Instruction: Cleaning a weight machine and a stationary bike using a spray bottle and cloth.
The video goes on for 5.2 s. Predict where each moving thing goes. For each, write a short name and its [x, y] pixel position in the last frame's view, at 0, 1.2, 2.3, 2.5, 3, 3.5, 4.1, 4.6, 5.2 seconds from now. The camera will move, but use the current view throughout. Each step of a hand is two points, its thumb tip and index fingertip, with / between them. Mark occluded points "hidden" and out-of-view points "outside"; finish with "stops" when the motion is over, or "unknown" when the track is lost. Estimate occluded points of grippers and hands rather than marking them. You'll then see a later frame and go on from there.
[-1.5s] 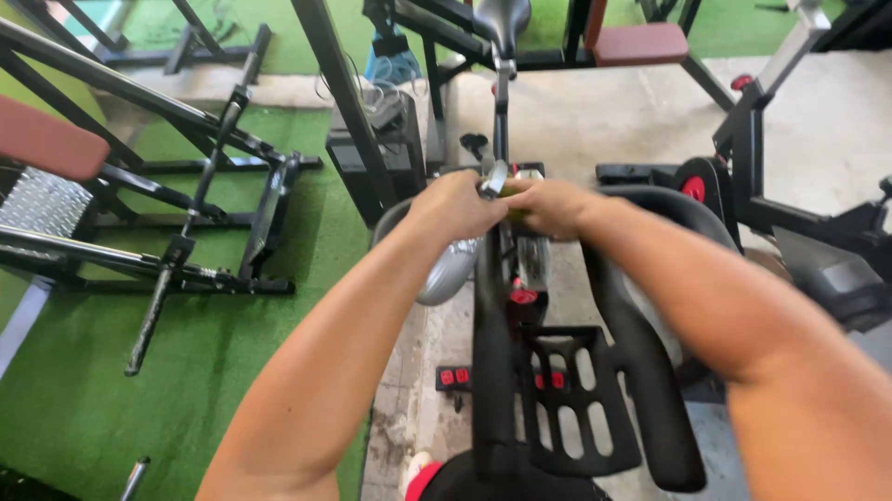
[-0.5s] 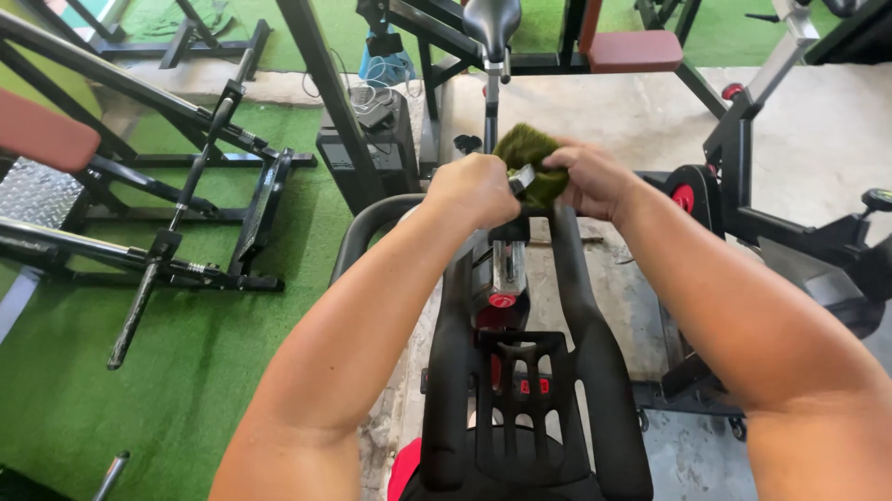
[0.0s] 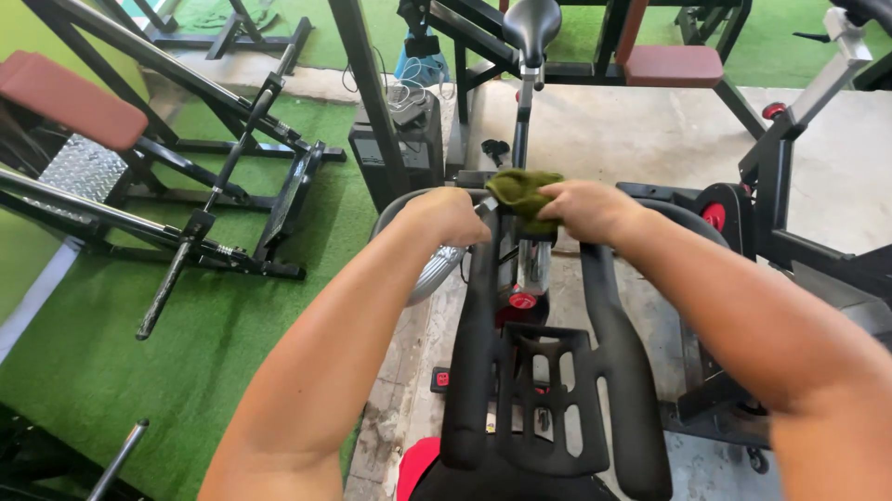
grey ribbed spray bottle: [446, 253] [377, 332] [421, 326] [418, 339] [422, 407] [415, 413] [433, 409] [418, 382] [547, 350]
olive green cloth: [524, 196] [472, 179] [500, 200] [494, 249] [473, 356] [481, 389] [477, 291] [552, 405] [657, 303]
left hand: [482, 238]/[462, 234] [413, 277]/[412, 260] [459, 275]/[457, 253] [459, 286]/[454, 265] [441, 356]/[439, 335] [441, 362]/[426, 348] [467, 365]/[457, 341] [494, 354]/[485, 297] [619, 359]/[583, 320]
right hand: [570, 219]/[539, 217] [479, 239]/[482, 236] [476, 238]/[491, 230] [471, 297]/[472, 281] [478, 446]/[466, 427] [492, 354]/[483, 353] [546, 279]/[525, 256] [613, 412]/[587, 385] [680, 302]/[652, 279]

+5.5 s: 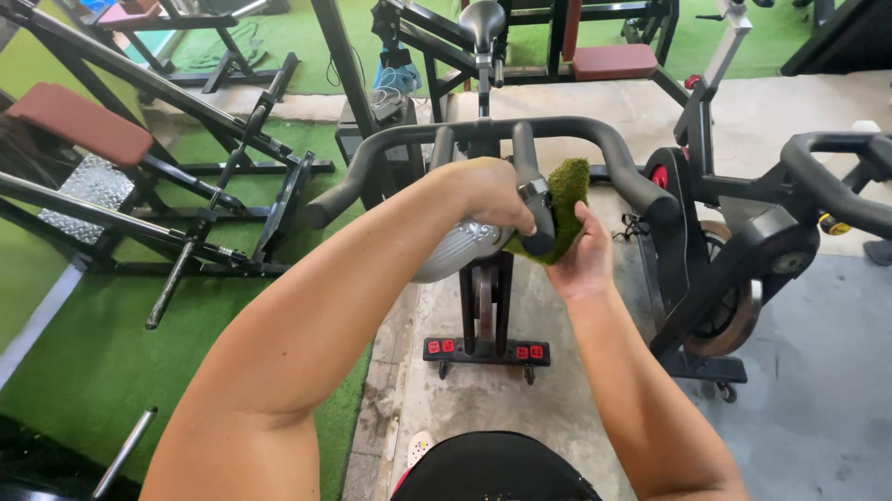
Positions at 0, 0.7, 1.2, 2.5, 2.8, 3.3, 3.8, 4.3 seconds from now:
grey ribbed spray bottle: [471, 241] [447, 225] [437, 197] [466, 178] [473, 184] [478, 183] [486, 181] [470, 187]
olive green cloth: [562, 209] [535, 155] [540, 201] [546, 181] [556, 190] [532, 181] [534, 180] [527, 156]
left hand: [528, 234]/[501, 213] [506, 201]/[489, 192] [494, 177]/[477, 169] [499, 157]/[486, 156] [497, 168]/[492, 167] [491, 163]/[488, 164] [495, 163]/[494, 165] [499, 161]/[492, 166]
right hand: [580, 202]/[554, 189] [519, 184]/[510, 186] [591, 200]/[566, 200] [570, 170]/[547, 164] [582, 180]/[559, 170] [549, 168]/[531, 163] [553, 164]/[532, 160] [520, 158]/[516, 146]

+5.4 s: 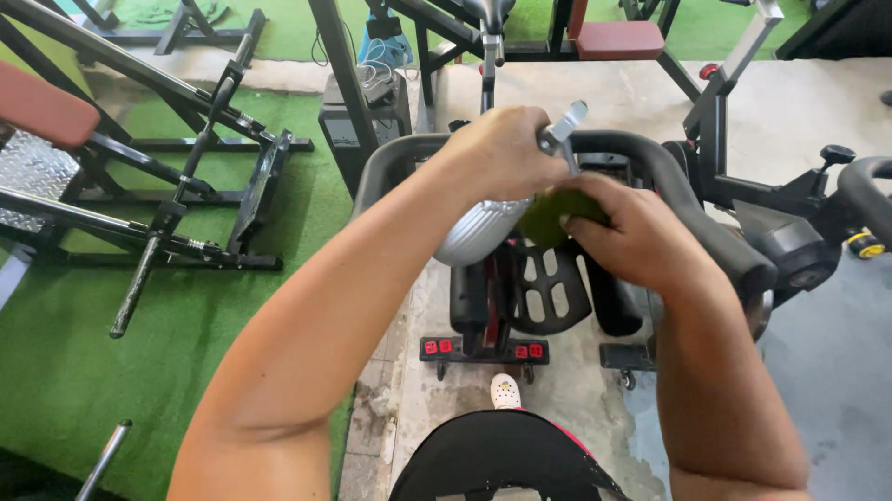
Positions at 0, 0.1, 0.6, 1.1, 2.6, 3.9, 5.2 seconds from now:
grey ribbed spray bottle: [491, 216] [476, 222] [454, 235] [493, 185] [523, 202] [504, 196] [527, 193]
olive green cloth: [560, 216] [538, 228] [529, 257] [745, 82] [570, 141] [581, 120] [570, 165]
left hand: [558, 170]/[538, 156] [543, 171]/[518, 160] [521, 182]/[501, 164] [558, 132]/[533, 122] [561, 172]/[543, 170] [544, 185]/[522, 178] [564, 161]/[547, 161]
right hand: [573, 226]/[560, 190] [549, 246]/[539, 198] [547, 313]/[535, 291] [843, 40]/[827, 12] [573, 137]/[559, 149] [576, 122]/[567, 114] [551, 177]/[552, 169]

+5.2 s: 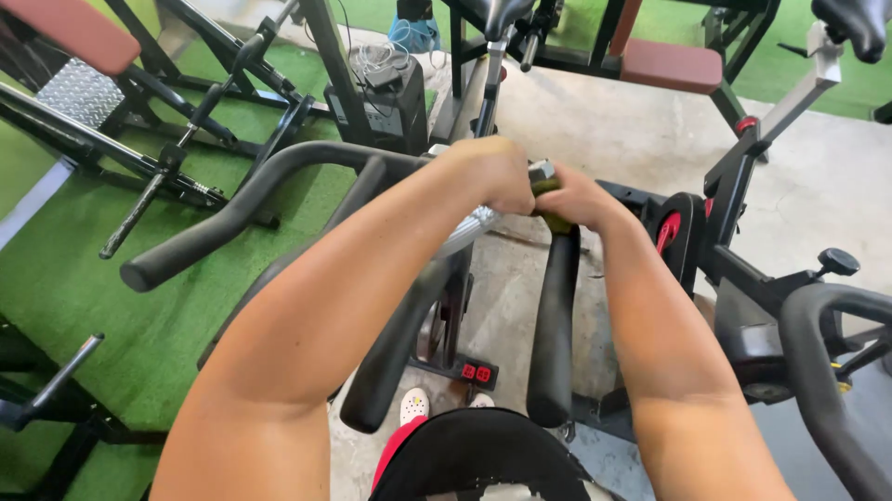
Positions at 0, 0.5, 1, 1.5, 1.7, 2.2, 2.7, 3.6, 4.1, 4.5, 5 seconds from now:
grey ribbed spray bottle: [471, 227] [494, 276] [515, 398] [505, 464] [502, 421] [519, 353] [507, 361] [529, 357] [508, 372] [511, 396] [509, 426]
olive green cloth: [552, 202] [583, 248] [626, 331] [618, 331] [595, 282] [570, 185] [575, 255] [600, 279] [602, 260] [601, 328] outside
left hand: [515, 204]/[503, 198] [550, 257]/[535, 233] [618, 382]/[601, 298] [548, 434]/[550, 388] [541, 383]/[540, 346] [545, 307]/[534, 277] [529, 318]/[517, 290] [560, 318]/[551, 286] [535, 329]/[525, 301] [535, 358]/[535, 326] [544, 401]/[548, 365]
right hand: [527, 210]/[535, 201] [585, 233]/[562, 222] [610, 327]/[581, 299] [616, 343]/[617, 311] [588, 288]/[584, 266] [565, 193]/[576, 171] [571, 281]/[560, 258] [611, 281]/[617, 238] [645, 251]/[605, 227] [642, 342]/[601, 313] outside/[726, 467]

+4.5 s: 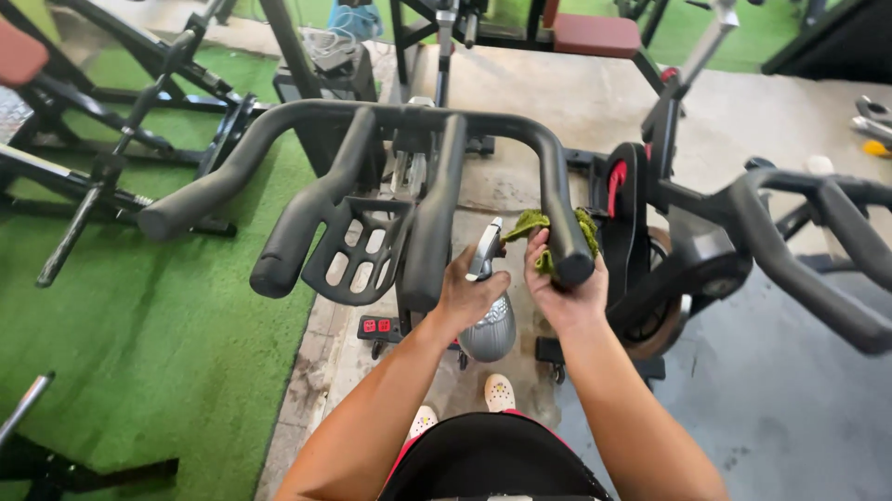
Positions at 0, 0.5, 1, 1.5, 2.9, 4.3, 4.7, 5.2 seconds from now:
grey ribbed spray bottle: [486, 313] [490, 336] [476, 349] [426, 396] [615, 399] [650, 340] [661, 320] [647, 318]
olive green cloth: [555, 234] [708, 316] [562, 229] [400, 283] [812, 322] [850, 390] [866, 259] [730, 257]
left hand: [503, 274]/[498, 248] [517, 303]/[515, 276] [507, 318]/[509, 285] [460, 348]/[450, 309] [659, 387]/[665, 350] [684, 320]/[685, 293] [705, 295]/[699, 270] [689, 296]/[685, 270]
right hand: [590, 238]/[553, 221] [676, 340]/[667, 297] [567, 253]/[578, 216] [432, 337]/[404, 281] [816, 322]/[852, 313] [876, 409]/[871, 360] [871, 237]/outside [721, 265]/[709, 244]

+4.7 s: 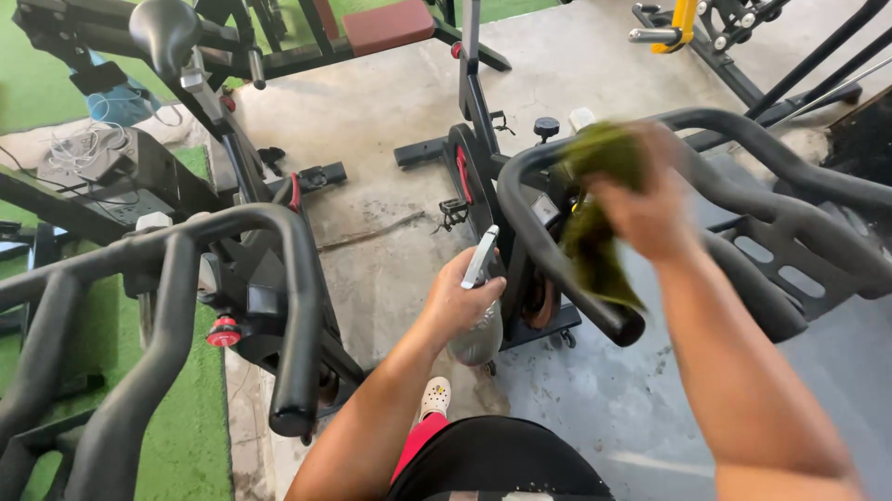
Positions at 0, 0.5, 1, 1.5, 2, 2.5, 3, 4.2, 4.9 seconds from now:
grey ribbed spray bottle: [477, 320] [460, 328] [474, 334] [479, 235] [495, 195] [472, 199] [450, 159] [483, 193] [464, 180]
olive green cloth: [602, 202] [526, 223] [576, 277] [549, 197] [551, 170] [532, 205] [533, 205] [626, 94] [532, 176]
left hand: [502, 281]/[495, 254] [485, 291]/[479, 262] [504, 296]/[496, 266] [513, 191]/[501, 166] [534, 160]/[518, 148] [517, 186]/[506, 169] [528, 169]/[518, 165] [523, 161]/[507, 154] [503, 135]/[497, 127]
right hand: [596, 181]/[607, 144] [519, 236]/[507, 216] [599, 312]/[579, 275] [568, 173]/[547, 174] [564, 155]/[538, 152] [546, 199]/[539, 192] [548, 189]/[544, 188] [582, 110]/[605, 94] [565, 134]/[547, 136]

